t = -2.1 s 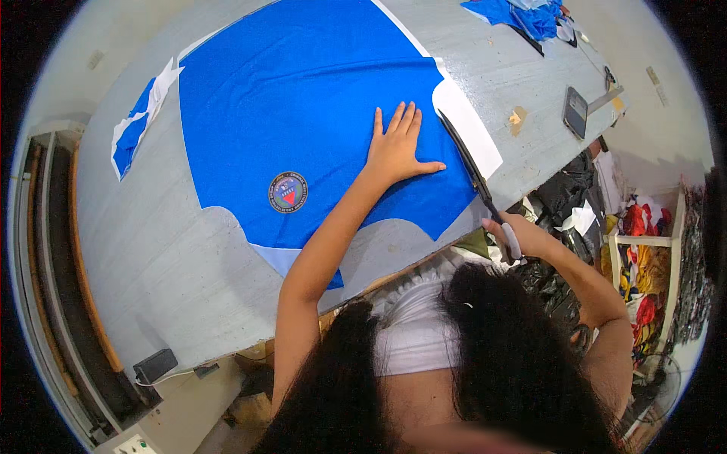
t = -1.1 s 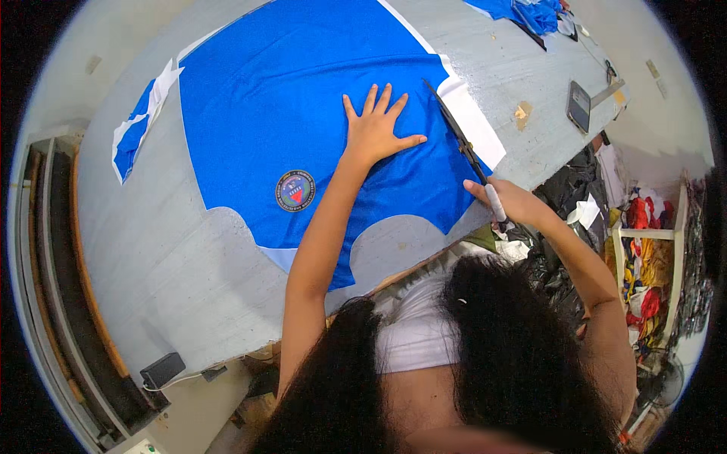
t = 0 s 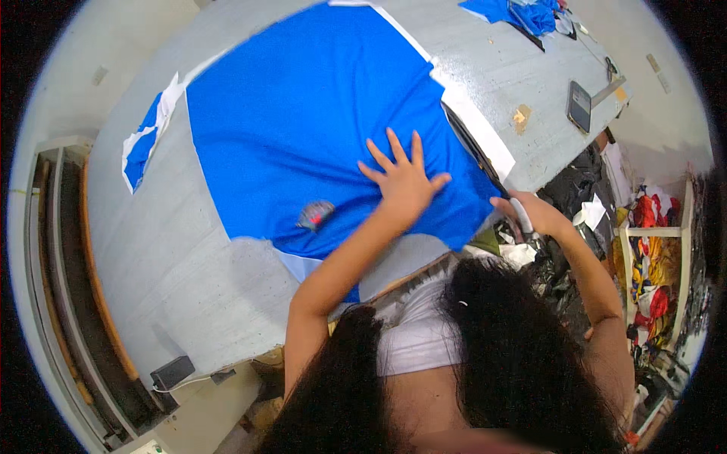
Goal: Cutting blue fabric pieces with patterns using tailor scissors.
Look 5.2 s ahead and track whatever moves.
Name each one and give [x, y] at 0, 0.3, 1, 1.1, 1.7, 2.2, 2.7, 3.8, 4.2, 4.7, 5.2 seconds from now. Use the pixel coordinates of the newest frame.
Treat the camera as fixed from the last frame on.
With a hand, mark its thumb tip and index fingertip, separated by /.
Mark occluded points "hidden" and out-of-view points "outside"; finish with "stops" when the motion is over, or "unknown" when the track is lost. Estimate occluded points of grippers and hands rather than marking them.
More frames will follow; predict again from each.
blue fabric shirt panel: [324, 142] [345, 158] [318, 178] [301, 174] [304, 171] [301, 171] hidden hidden [303, 174] [300, 176] [305, 168]
black tailor scissors: [491, 176] [502, 180] [486, 152] [482, 148] [467, 140] [463, 137] [465, 145] [437, 133] [432, 132] [425, 125] [445, 134]
long white fabric offcut with wide end: [479, 131] [488, 135] [445, 95] [441, 95] [441, 95] [441, 95] [441, 95] [441, 95] [441, 95] [441, 95] [464, 100]
left hand: [449, 176]/[415, 135] [377, 67]/[366, 49] [324, 111]/[312, 99] [387, 119]/[369, 93] [409, 126]/[380, 85] [409, 126]/[382, 84] unknown
right hand: [494, 202]/[506, 213] [514, 210]/[527, 220] [505, 178]/[520, 187] [499, 171]/[514, 182] [482, 165]/[508, 178] [480, 160]/[501, 172] [478, 175]/[502, 181] [440, 161]/[471, 185] [432, 157]/[459, 187] [421, 146]/[443, 168] [443, 156]/[451, 177]

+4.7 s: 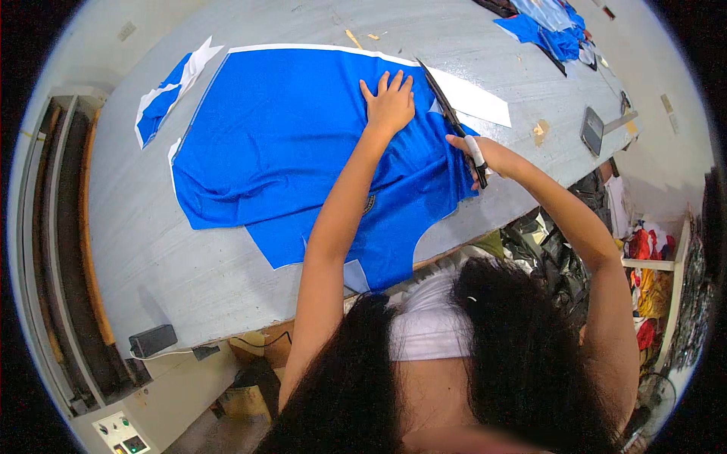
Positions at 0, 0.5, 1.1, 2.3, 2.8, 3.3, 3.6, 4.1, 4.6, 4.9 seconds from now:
blue fabric shirt panel: [318, 157] [323, 149] [300, 183] stops
black tailor scissors: [453, 120] [470, 132] [497, 217] [489, 219] [483, 207] [469, 189] [465, 184] [454, 168] [441, 149] [438, 147]
long white fabric offcut with wide end: [473, 99] [491, 104] [491, 135] [479, 129] stops
left hand: [411, 96]/[410, 78] [423, 94]/[409, 72] [419, 179]/[416, 147] unknown
right hand: [447, 138]/[464, 164] [466, 152]/[470, 174] [520, 259]/[524, 255] [499, 259]/[509, 253] [488, 246]/[506, 245] [475, 231]/[501, 234] [472, 223]/[499, 227] [458, 203]/[477, 213] [446, 185]/[476, 200] [443, 178]/[471, 192]

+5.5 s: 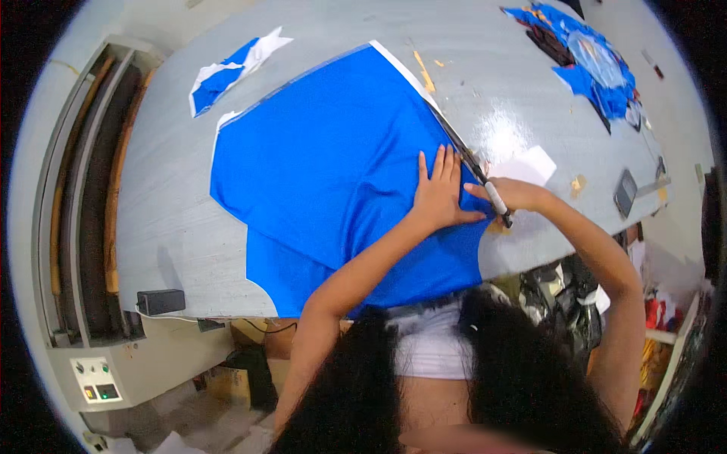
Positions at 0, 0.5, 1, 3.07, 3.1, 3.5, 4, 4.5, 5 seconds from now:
black tailor scissors: [473, 162] [459, 144] [452, 133] [416, 89] [415, 86] [409, 78] [405, 69] [464, 125] [596, 257]
long white fabric offcut with wide end: [526, 167] [526, 167] [526, 167] [526, 167] [526, 167] [526, 167] [526, 167] [554, 170] [582, 264]
left hand: [481, 217]/[455, 154] [481, 220]/[458, 160] [489, 224]/[484, 194] [491, 244]/[498, 219] [491, 245]/[498, 220] [490, 245]/[498, 221] [491, 240]/[500, 217] [486, 236]/[494, 219] [458, 244]/[465, 190]
right hand: [468, 188]/[495, 212] [461, 170]/[483, 196] [447, 156]/[472, 174] [412, 110]/[435, 126] [411, 107]/[433, 124] [404, 99]/[427, 112] [398, 90]/[420, 101] [469, 149]/[475, 153] [577, 266]/[575, 281]

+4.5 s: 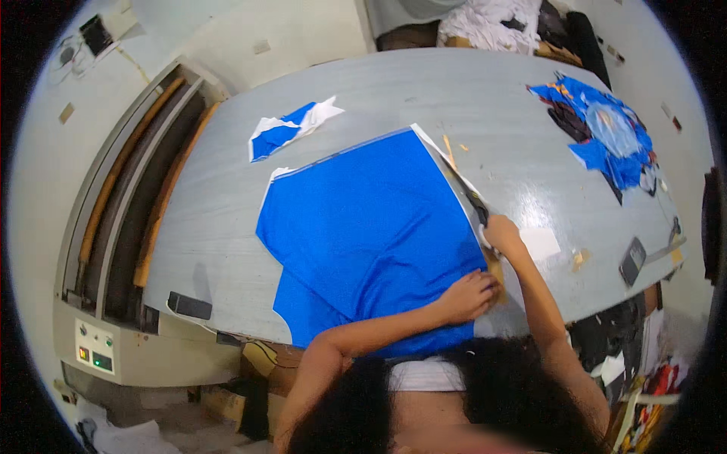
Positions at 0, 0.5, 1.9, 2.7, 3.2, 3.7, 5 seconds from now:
blue fabric shirt panel: [369, 244] [369, 244] [433, 259] [394, 248] [378, 242] [380, 248] [380, 248]
black tailor scissors: [478, 204] [594, 325] [573, 260] [573, 260] [572, 260] [566, 269] [482, 241]
long white fabric offcut with wide end: [537, 243] [564, 330] hidden hidden hidden hidden hidden
small white fabric offcut: hidden hidden [350, 205] [478, 161] [452, 151] stops
left hand: [489, 304]/[498, 289] [463, 309]/[474, 263] [443, 287]/[418, 255] [377, 179]/[362, 167] [457, 206]/[451, 186] [461, 205]/[452, 181] [466, 228]/[455, 186]
right hand: [484, 226]/[490, 229] [578, 335]/[575, 349] [474, 243]/[478, 211] [485, 281]/[491, 262] [559, 298]/[571, 287] [578, 278]/[564, 287] [485, 250]/[485, 268]

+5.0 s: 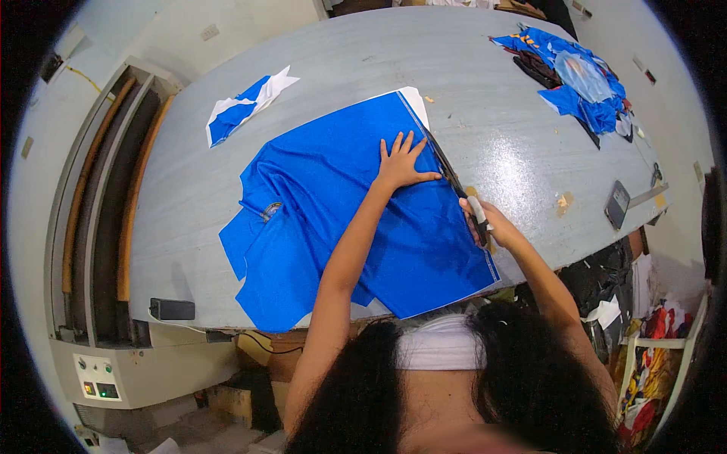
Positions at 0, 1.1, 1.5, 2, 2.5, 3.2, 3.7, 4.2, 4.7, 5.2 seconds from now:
black tailor scissors: [459, 187] [453, 179] [448, 171] [440, 158] [436, 148] [429, 137] [425, 129] [428, 119] [516, 221] [559, 202]
small white fabric offcut: [416, 103] [416, 103] [416, 103] [416, 103] [416, 103] [416, 103] [416, 103] [416, 103] [553, 224] [564, 219]
right hand: [463, 199]/[465, 218] [448, 195]/[460, 206] [444, 185]/[461, 202] [438, 173]/[455, 192] [431, 159]/[449, 181] [425, 149]/[444, 169] [424, 142]/[439, 158] [422, 134]/[435, 144] [487, 217]/[477, 227] [543, 222]/[546, 228]

